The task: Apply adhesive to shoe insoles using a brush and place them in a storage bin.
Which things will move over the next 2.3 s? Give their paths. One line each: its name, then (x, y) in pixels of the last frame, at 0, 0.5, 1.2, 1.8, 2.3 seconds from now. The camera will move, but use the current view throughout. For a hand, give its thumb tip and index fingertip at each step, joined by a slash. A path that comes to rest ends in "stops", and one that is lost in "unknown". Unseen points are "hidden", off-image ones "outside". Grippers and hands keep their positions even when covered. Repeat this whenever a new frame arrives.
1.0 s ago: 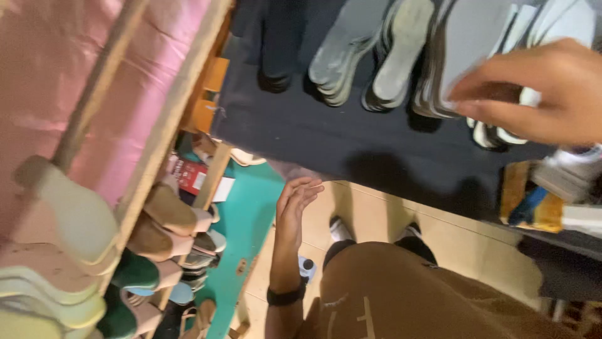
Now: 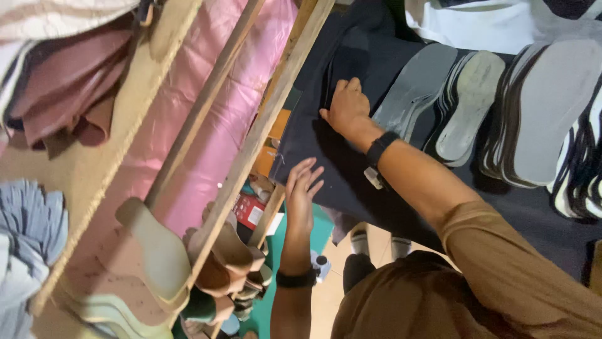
black insole: (348, 75) (346, 82) (355, 135) (485, 220) (485, 248)
left hand: (305, 175)/(309, 162) (316, 129)/(317, 118) (370, 147)/(370, 123) (542, 241)/(549, 228) (566, 286)/(569, 271)
right hand: (321, 115)/(347, 87) (320, 111)/(346, 86) (368, 185)/(381, 159) outside outside

